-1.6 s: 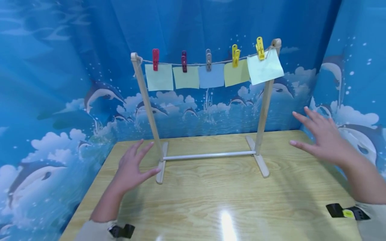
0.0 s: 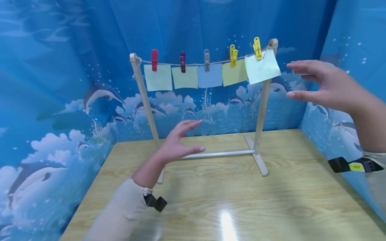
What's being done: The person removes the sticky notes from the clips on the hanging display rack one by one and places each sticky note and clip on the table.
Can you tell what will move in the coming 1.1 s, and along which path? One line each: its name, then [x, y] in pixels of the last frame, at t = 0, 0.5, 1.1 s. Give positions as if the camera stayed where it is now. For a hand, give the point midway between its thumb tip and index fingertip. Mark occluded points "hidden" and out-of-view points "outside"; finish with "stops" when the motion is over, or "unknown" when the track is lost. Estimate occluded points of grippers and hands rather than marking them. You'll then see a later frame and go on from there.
left hand: [202, 134] [215, 121] [230, 107]
right hand: [288, 81] [285, 65] [274, 49]

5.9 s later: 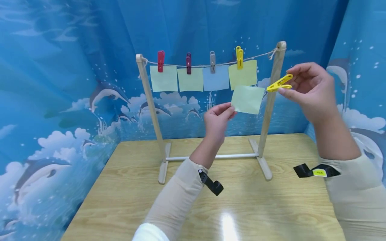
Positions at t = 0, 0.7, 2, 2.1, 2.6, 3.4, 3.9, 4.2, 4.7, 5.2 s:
pale green sticky note: [248, 100] [239, 111] [218, 127] [216, 129] [203, 138] [179, 150] [164, 153] [157, 155] [149, 157] [146, 160]
yellow plastic clothespin: [280, 84] [272, 107] [263, 133] [263, 135] [268, 142] [278, 152] [286, 154] [289, 154] [294, 156] [292, 159]
left hand: [233, 104] [224, 115] [205, 131] [204, 132] [191, 142] [168, 154] [152, 160] [144, 163] [138, 165] [136, 167]
right hand: [285, 80] [276, 105] [268, 133] [269, 135] [273, 143] [285, 152] [292, 155] [295, 155] [299, 159] [296, 160]

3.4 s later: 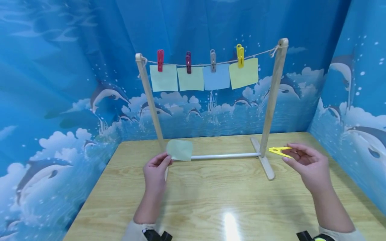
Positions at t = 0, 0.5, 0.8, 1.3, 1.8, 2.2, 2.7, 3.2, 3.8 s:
pale green sticky note: [180, 150] [164, 153] [158, 155] [150, 157] [148, 159] [148, 160] [150, 159] [153, 162] [153, 163]
yellow plastic clothespin: [280, 151] [288, 153] [291, 154] [296, 155] [294, 158] [291, 159] [293, 159] [289, 161] [289, 161]
left hand: [169, 155] [153, 160] [145, 163] [139, 165] [138, 167] [138, 169] stops
right hand: [287, 152] [294, 155] [297, 155] [301, 158] [299, 160] [295, 160] [297, 160] [293, 162] [294, 162]

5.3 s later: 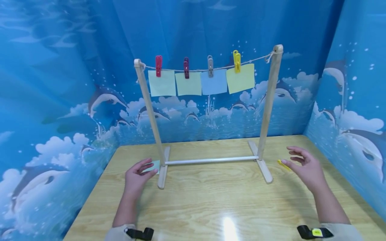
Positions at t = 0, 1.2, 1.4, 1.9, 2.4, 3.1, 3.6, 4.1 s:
left hand: [153, 164] [175, 155] [181, 153] [191, 147] [203, 141] [219, 125] [228, 112] [231, 99]
right hand: [285, 154] [278, 134] [276, 130] [272, 122] [267, 111] [261, 85] [253, 70] [245, 53]

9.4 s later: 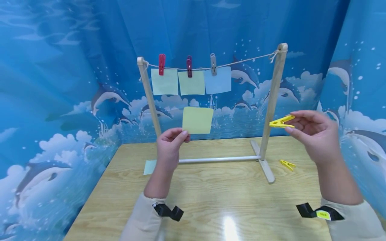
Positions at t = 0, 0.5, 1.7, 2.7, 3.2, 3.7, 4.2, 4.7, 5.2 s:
yellow sticky note: [197, 121] [185, 127] [156, 146] [139, 162] [135, 166] [131, 164] [132, 165] [134, 167] [134, 168]
yellow plastic clothespin: [282, 123] [285, 129] [292, 141] [305, 155] [308, 155] [306, 156] [304, 157] [304, 159] [303, 163]
right hand: [291, 122] [293, 128] [300, 141] [312, 155] [313, 157] [310, 158] [308, 159] [306, 161] [305, 167]

